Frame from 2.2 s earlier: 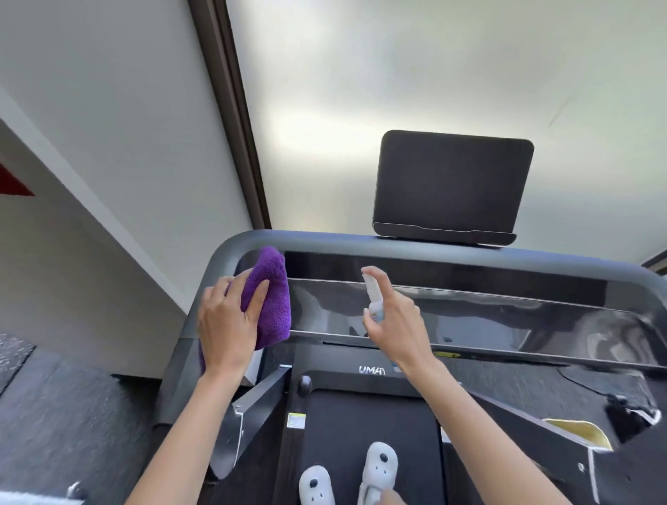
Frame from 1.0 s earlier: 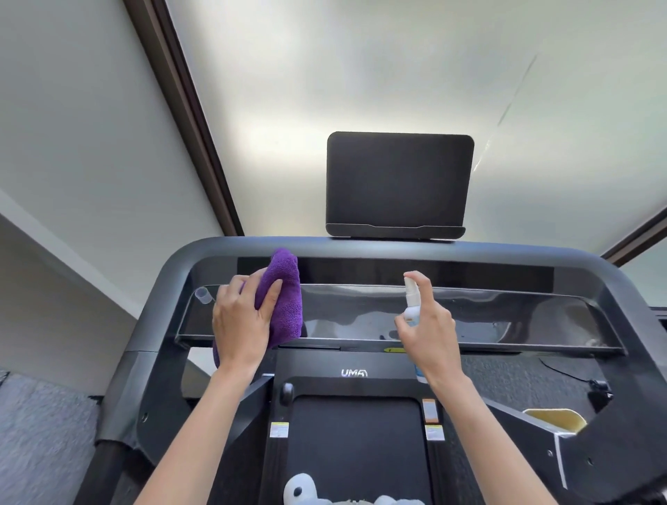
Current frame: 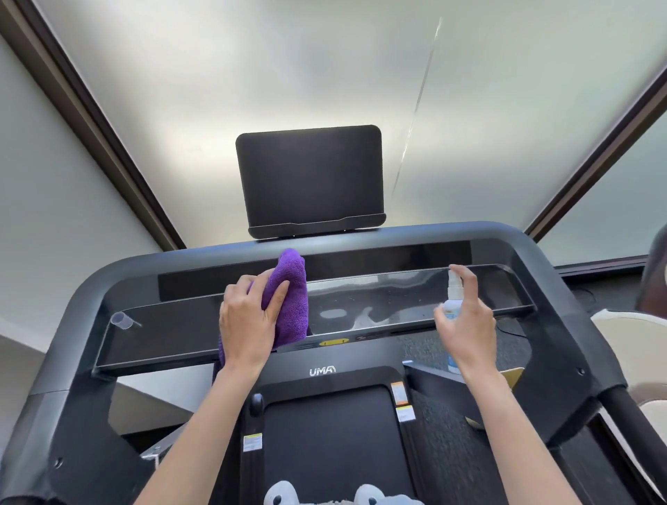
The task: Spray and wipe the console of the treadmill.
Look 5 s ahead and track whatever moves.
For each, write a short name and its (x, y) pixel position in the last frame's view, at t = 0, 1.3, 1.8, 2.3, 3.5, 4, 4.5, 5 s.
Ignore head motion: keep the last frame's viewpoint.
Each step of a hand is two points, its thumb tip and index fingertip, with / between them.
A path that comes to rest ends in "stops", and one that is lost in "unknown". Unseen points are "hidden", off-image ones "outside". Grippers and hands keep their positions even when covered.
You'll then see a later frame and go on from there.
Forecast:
purple microfiber cloth: (281, 302) (303, 306) (208, 313) (193, 289) (194, 298) (263, 297) (216, 300) (252, 297)
small spray bottle with blue label: (455, 315) (459, 307) (369, 306) (339, 303) (317, 312) (356, 280) (336, 276) (360, 291)
left hand: (283, 283)/(274, 273) (304, 289)/(295, 277) (233, 309)/(214, 287) (214, 288)/(193, 262) (220, 292)/(194, 267) (297, 287)/(271, 261) (239, 299)/(222, 270) (285, 290)/(264, 263)
right hand: (443, 308)/(452, 267) (446, 298)/(454, 257) (355, 298)/(352, 255) (327, 297)/(319, 257) (306, 308)/(297, 266) (342, 275)/(340, 237) (323, 274)/(316, 233) (348, 285)/(343, 243)

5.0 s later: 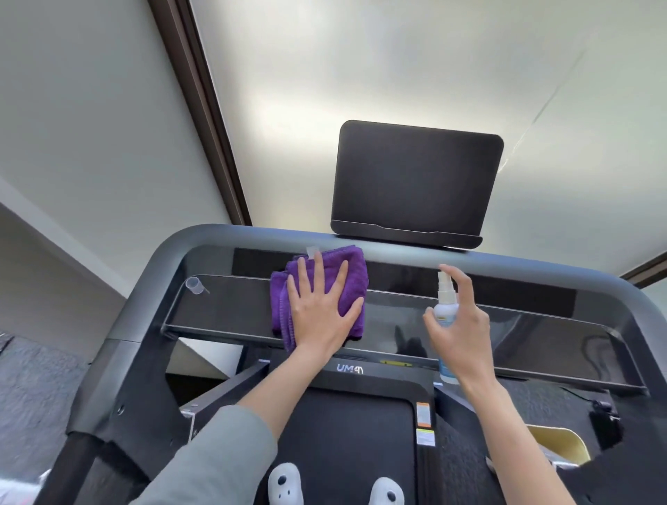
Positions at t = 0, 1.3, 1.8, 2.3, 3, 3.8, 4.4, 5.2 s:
purple microfiber cloth: (321, 295) (475, 314) (377, 294) (522, 306) (497, 324) (497, 317) (583, 345) (486, 322)
small spray bottle with blue label: (447, 323) (586, 366) (567, 350) (637, 382) (647, 381) outside outside (613, 366)
left hand: (357, 296)/(339, 261) (511, 326)/(499, 289) (407, 293)/(378, 261) (561, 316)/(552, 277) (537, 332)/(523, 294) (529, 326)/(517, 292) (636, 370)/(619, 338) (516, 334)/(508, 304)
right hand: (431, 311)/(440, 266) (563, 348)/(585, 308) (548, 335)/(568, 294) (613, 361)/(645, 325) (631, 365)/(664, 331) outside outside (598, 349)/(624, 312)

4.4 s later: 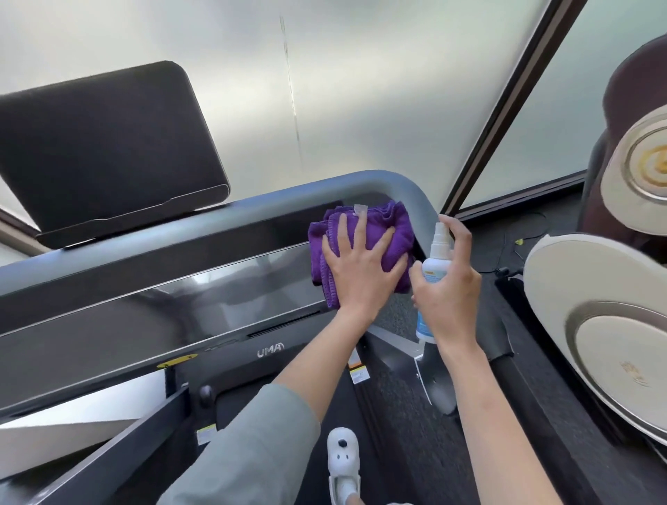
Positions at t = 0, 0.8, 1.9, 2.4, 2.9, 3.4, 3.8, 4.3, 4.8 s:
purple microfiber cloth: (361, 252) (256, 273) outside outside outside (140, 297) (43, 331) outside outside
small spray bottle with blue label: (435, 279) (352, 268) (76, 299) (49, 321) (79, 303) (183, 284) (119, 298) (81, 331) (111, 324)
left hand: (403, 256)/(390, 230) (284, 273)/(275, 244) outside outside (18, 346)/(7, 312) (171, 295)/(157, 261) (64, 327)/(62, 292) outside (1, 358)/outside
right hand: (419, 263)/(436, 219) (337, 257)/(341, 210) (65, 288)/(35, 236) (41, 308)/(11, 256) (68, 293)/(48, 241) (162, 271)/(161, 225) (106, 287)/(88, 238) (73, 317)/(51, 268) (99, 311)/(81, 263)

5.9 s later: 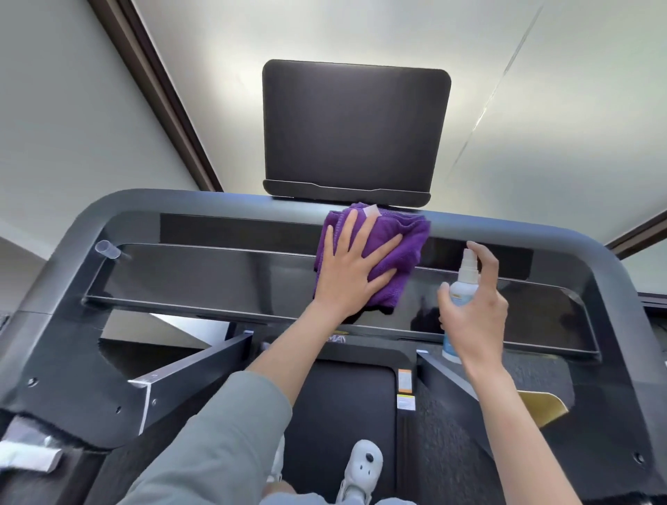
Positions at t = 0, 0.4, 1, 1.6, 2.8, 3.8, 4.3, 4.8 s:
purple microfiber cloth: (372, 257) (237, 240) (238, 249) (415, 267) (533, 305) (523, 311) (527, 318) (511, 312)
small spray bottle with blue label: (462, 302) (362, 280) (343, 279) (531, 303) (652, 379) outside stops
left hand: (390, 268)/(395, 236) (258, 247)/(254, 212) (267, 256)/(262, 222) (450, 276)/(446, 241) (558, 332)/(574, 314) (560, 344)/(565, 317) (564, 351)/(565, 320) (552, 336)/(541, 309)
right hand: (445, 283)/(465, 245) (350, 264)/(363, 219) (333, 264)/(347, 223) (513, 279)/(550, 248) (636, 360)/outside (653, 374)/outside (654, 374)/outside (651, 372)/outside

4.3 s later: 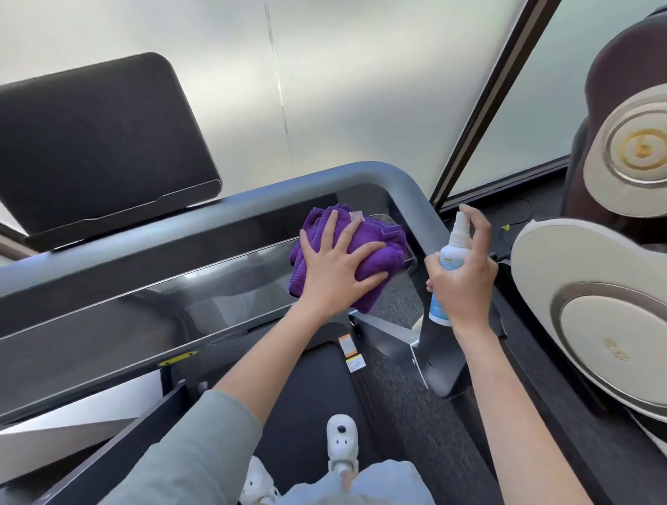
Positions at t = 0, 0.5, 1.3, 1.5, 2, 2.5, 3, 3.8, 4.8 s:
purple microfiber cloth: (349, 256) (335, 257) (127, 334) (46, 367) outside outside outside outside outside
small spray bottle with blue label: (451, 267) (449, 265) (247, 287) (179, 302) (86, 326) (74, 228) (117, 182) (141, 215) (176, 204)
left hand: (383, 270)/(380, 242) (370, 262)/(359, 242) (160, 329)/(148, 309) (81, 360)/(70, 336) outside outside outside (21, 253)/outside (10, 161)/outside
right hand: (439, 258)/(457, 213) (436, 258)/(453, 213) (234, 280)/(230, 231) (168, 295)/(156, 243) (79, 314)/(52, 264) (53, 216)/(29, 158) (110, 172)/(79, 115) (131, 206)/(103, 152) (166, 195)/(143, 142)

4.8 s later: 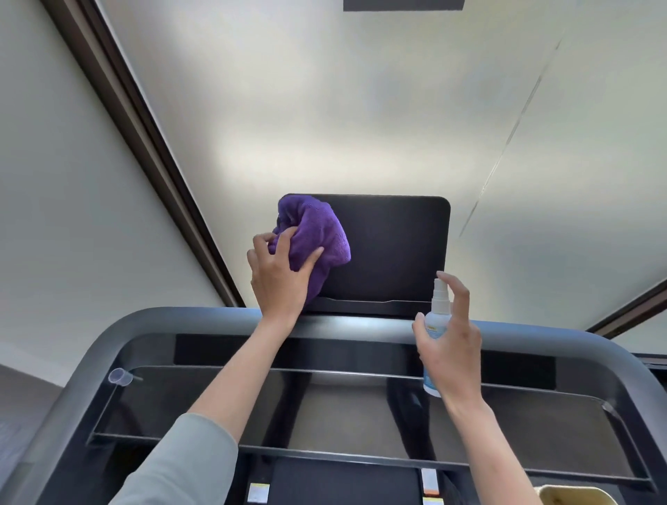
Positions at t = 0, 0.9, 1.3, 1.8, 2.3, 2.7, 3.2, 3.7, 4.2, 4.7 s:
purple microfiber cloth: (310, 242) (342, 233) (351, 252) (379, 241) (410, 230) (426, 223) (413, 265) (420, 277) (418, 294) (325, 293)
small spray bottle with blue label: (437, 333) (434, 311) (450, 317) (463, 323) (477, 317) (498, 325) (503, 326) (493, 328) (481, 335) (453, 333)
left hand: (317, 248)/(294, 230) (355, 245)/(329, 220) (353, 255)/(336, 241) (380, 270)/(366, 238) (416, 256)/(409, 218) (429, 243)/(421, 201) (414, 285)/(428, 250) (418, 297)/(430, 265) (441, 317)/(437, 289) (337, 310)/(333, 289)
right hand: (422, 316)/(437, 277) (420, 296)/(434, 258) (436, 302)/(453, 264) (447, 307)/(468, 269) (463, 301)/(483, 264) (482, 308)/(505, 270) (487, 309)/(513, 273) (476, 310)/(501, 274) (465, 317)/(488, 281) (437, 316)/(456, 280)

